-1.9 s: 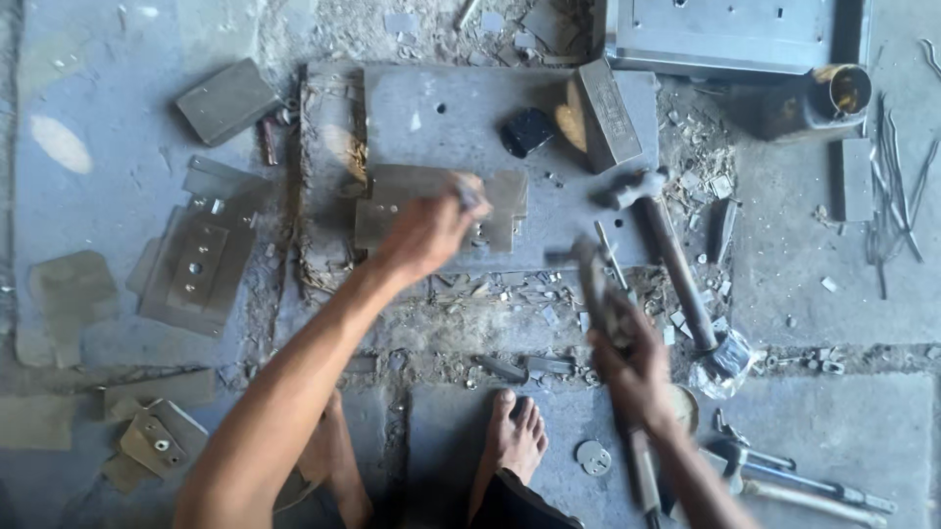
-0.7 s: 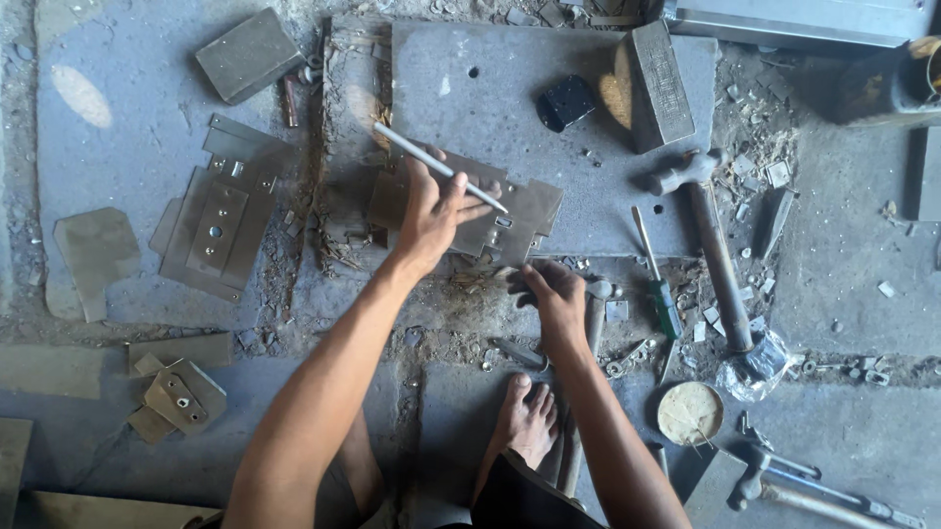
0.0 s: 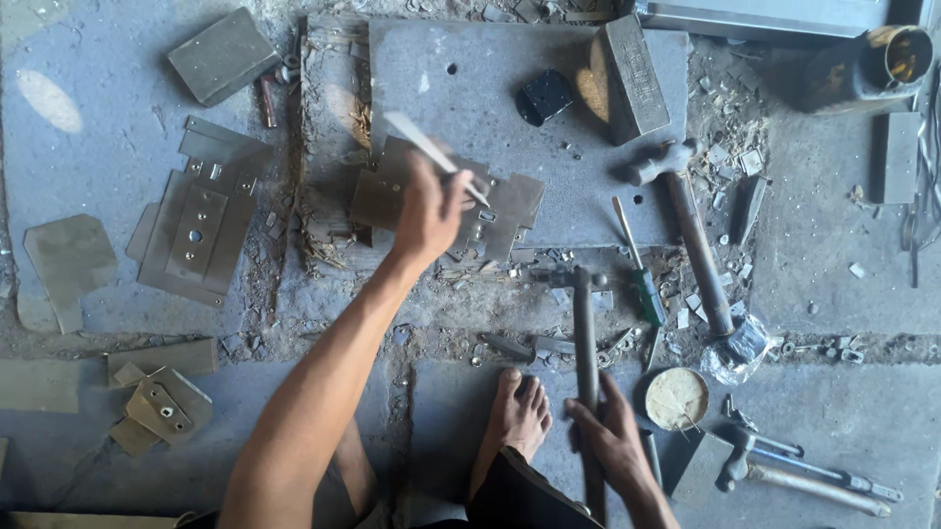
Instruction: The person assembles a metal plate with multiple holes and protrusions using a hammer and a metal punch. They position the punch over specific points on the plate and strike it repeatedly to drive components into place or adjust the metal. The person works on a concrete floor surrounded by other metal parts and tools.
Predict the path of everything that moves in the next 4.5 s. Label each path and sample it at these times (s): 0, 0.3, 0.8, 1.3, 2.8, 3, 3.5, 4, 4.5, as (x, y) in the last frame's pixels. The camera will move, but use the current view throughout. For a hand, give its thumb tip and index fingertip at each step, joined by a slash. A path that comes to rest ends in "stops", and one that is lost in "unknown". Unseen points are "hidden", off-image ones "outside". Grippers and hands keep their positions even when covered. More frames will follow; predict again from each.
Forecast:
notched metal plate with holes and studs: (453, 203) (453, 203) (453, 203) (453, 203) (453, 203) (453, 203) (453, 203) (410, 164) (402, 204)
ball-peen hammer: (587, 367) (833, 491) (855, 511) (582, 383) (843, 390) (610, 291) (574, 409) stops
long round metal punch: (437, 157) (533, 207) (503, 219) (456, 166) (507, 206) (494, 197) (605, 298) (519, 234) (628, 233)
short hollow metal cylinder: hidden hidden hidden hidden hidden hidden hidden (498, 219) (608, 224)
left hand: (465, 170)/(449, 143) (515, 205)/(536, 196) (492, 212)/(505, 216) (471, 171)/(469, 168) (494, 205)/(509, 198) (496, 206)/(496, 213) (515, 166)/(516, 141) (387, 177)/(379, 168) (393, 248)/(415, 242)
right hand: (568, 403)/(582, 379) (644, 399)/(677, 358) (680, 397)/(706, 363) (580, 425)/(578, 425) (702, 385)/(701, 378) (634, 348)/(644, 286) (590, 333)/(598, 316) (504, 259)/(524, 207) (631, 236)/(637, 220)

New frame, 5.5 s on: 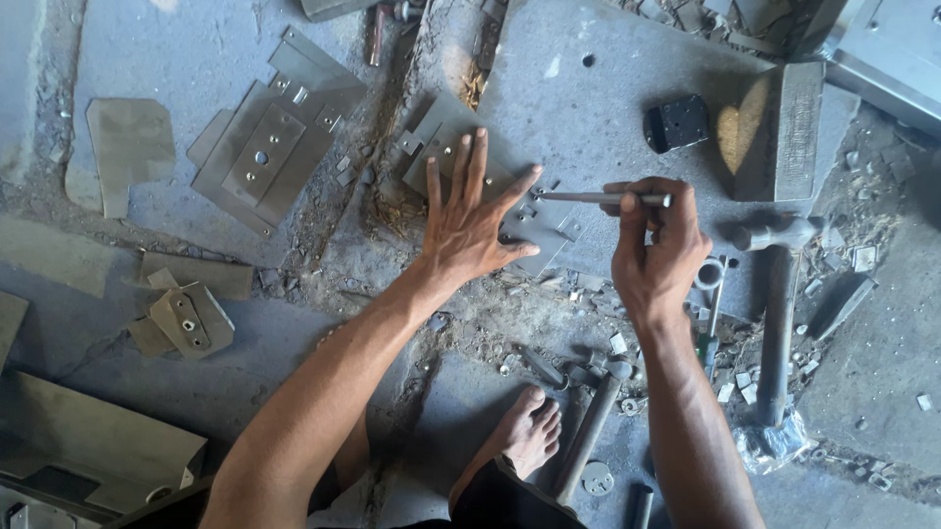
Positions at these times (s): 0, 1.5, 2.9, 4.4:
long round metal punch: (603, 198) (589, 189) (623, 248) (591, 193)
left hand: (538, 259)/(535, 164) (540, 260)/(534, 167) (556, 243)/(540, 151) (569, 236)/(546, 147)
right hand: (633, 188)/(639, 189) (612, 195)/(610, 198) (671, 237)/(670, 233) (638, 200)/(632, 197)

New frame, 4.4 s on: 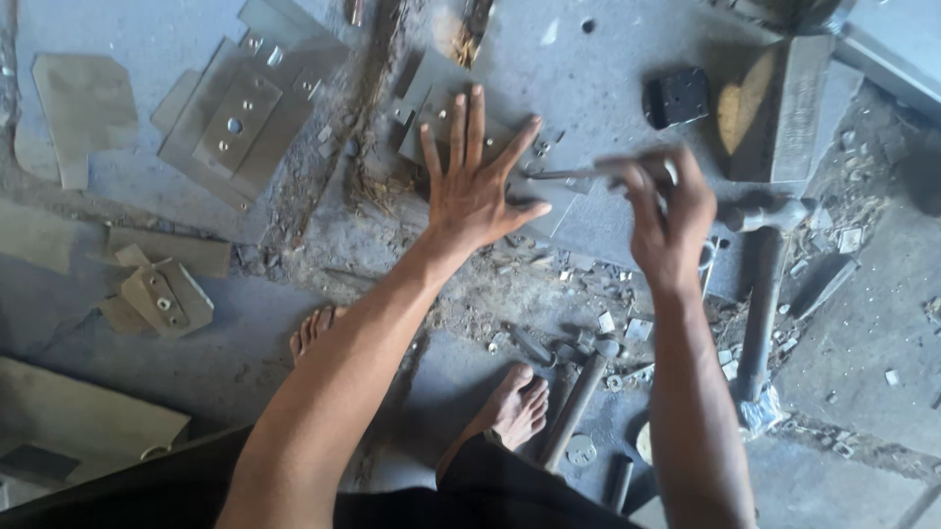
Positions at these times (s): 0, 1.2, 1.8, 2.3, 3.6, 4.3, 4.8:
ball-peen hammer: (576, 404) (576, 404) (597, 403) (602, 244) (615, 241) (621, 236) (606, 236)
long round metal punch: (588, 173) (672, 372) (558, 438) stops
left hand: (555, 212)/(537, 116) (551, 219)/(540, 124) (579, 204)/(540, 93) (584, 200)/(540, 92) (591, 202)/(547, 91) (586, 195)/(542, 88) (583, 194)/(540, 87)
right hand: (631, 180)/(625, 177) (651, 350)/(649, 348) (590, 395)/(604, 376) (607, 275)/(631, 243) (607, 255)/(625, 216) (616, 267)/(645, 229) (597, 260)/(627, 220)

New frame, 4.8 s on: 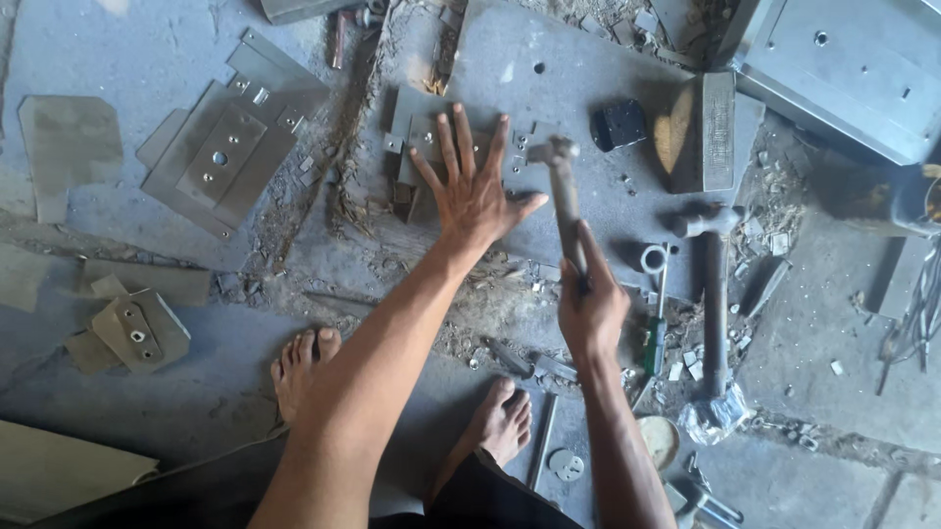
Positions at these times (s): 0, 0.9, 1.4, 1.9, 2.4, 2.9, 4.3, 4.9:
notched metal plate with holes and studs: (473, 165) (471, 172) (478, 187) (449, 165) (497, 115) (530, 142) (549, 208) (540, 219)
ball-peen hammer: (570, 228) (594, 378) (591, 378) (591, 378) (591, 378) (619, 351) (646, 316) (631, 305)
rectangular steel block: (712, 132) (712, 132) (729, 115) (621, 174) (586, 154) stops
left hand: (548, 205)/(502, 114) (528, 246)/(503, 187) (438, 195)/(419, 143) (424, 237)/(430, 183) (457, 196)/(471, 94) (496, 214)/(533, 117) (512, 283)/(556, 201) (523, 283)/(557, 200)
right hand: (565, 257)/(587, 218) (603, 347)/(604, 338) (688, 156)/(737, 145) (637, 202)/(628, 207) (639, 273)/(633, 272) (604, 354)/(623, 321) (627, 349)/(661, 313) (623, 334)/(643, 298)

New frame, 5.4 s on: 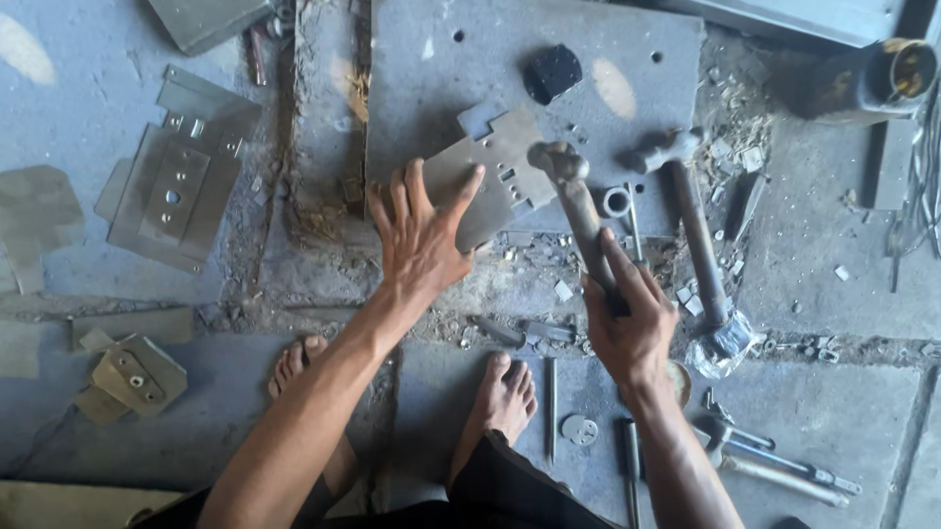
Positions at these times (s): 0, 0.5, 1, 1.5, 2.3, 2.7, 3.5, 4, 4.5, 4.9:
notched metal plate with holes and studs: (479, 182) (475, 179) (441, 138) (437, 155) (409, 171) (439, 160) (442, 182) stops
ball-peen hammer: (591, 238) (569, 232) (591, 349) (587, 357) (582, 368) stops
rectangular steel block: (482, 126) (482, 126) (482, 126) (482, 126) (551, 183) (576, 196) (580, 213) stops
short flat steel chisel: hidden hidden hidden hidden hidden hidden hidden (538, 365) (559, 464) (573, 445)
left hand: (476, 258)/(478, 167) (475, 262)/(478, 169) (438, 221)/(446, 151) (410, 226)/(471, 169) (406, 183)/(357, 132) (434, 172)/(378, 127) (369, 321)/(390, 299) (449, 343)/(463, 335) (435, 350)/(451, 340) (429, 354)/(437, 344)
right hand: (595, 278)/(615, 234) (571, 263)/(577, 230) (585, 366)/(604, 340) (556, 249)/(565, 230) (547, 235)/(591, 208) (569, 251)/(615, 224) (552, 347)/(556, 338) (532, 359)/(540, 342) (555, 456)/(570, 444) (570, 421)/(575, 421)

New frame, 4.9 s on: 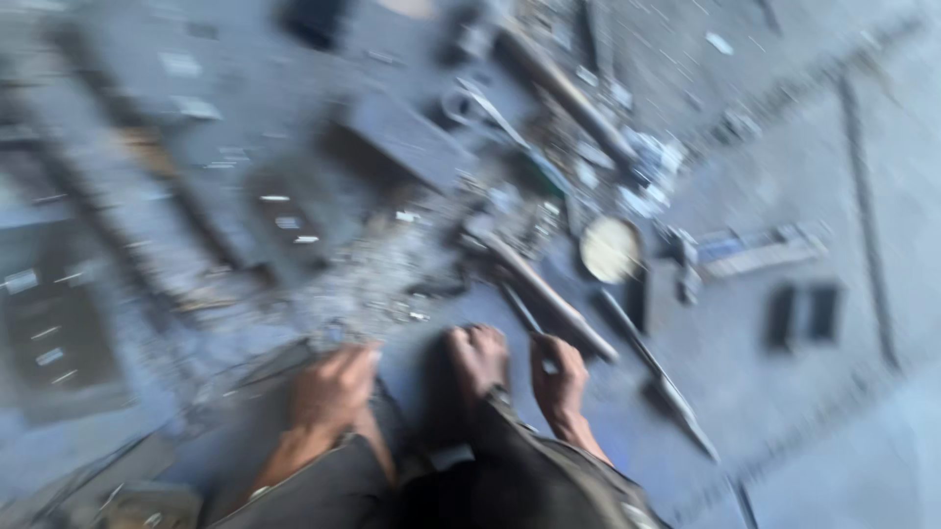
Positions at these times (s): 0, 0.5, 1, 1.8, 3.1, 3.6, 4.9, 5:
short flat steel chisel: (547, 363) (495, 327) (432, 342) (440, 343) (593, 402) (522, 273) (201, 185) (204, 184)
left hand: (370, 362)/(373, 349) (368, 381)/(371, 363) (357, 408)/(359, 391) (375, 395)/(378, 379) (376, 393)/(387, 381) (282, 295)/(281, 270) (208, 190)/(207, 175) (213, 189)/(209, 174)
right hand: (534, 344)/(538, 341) (477, 315)/(486, 320) (414, 340)/(419, 335) (425, 337)/(428, 331) (587, 388)/(593, 381) (527, 297)/(517, 279) (553, 337)/(562, 306) (551, 336)/(560, 308)

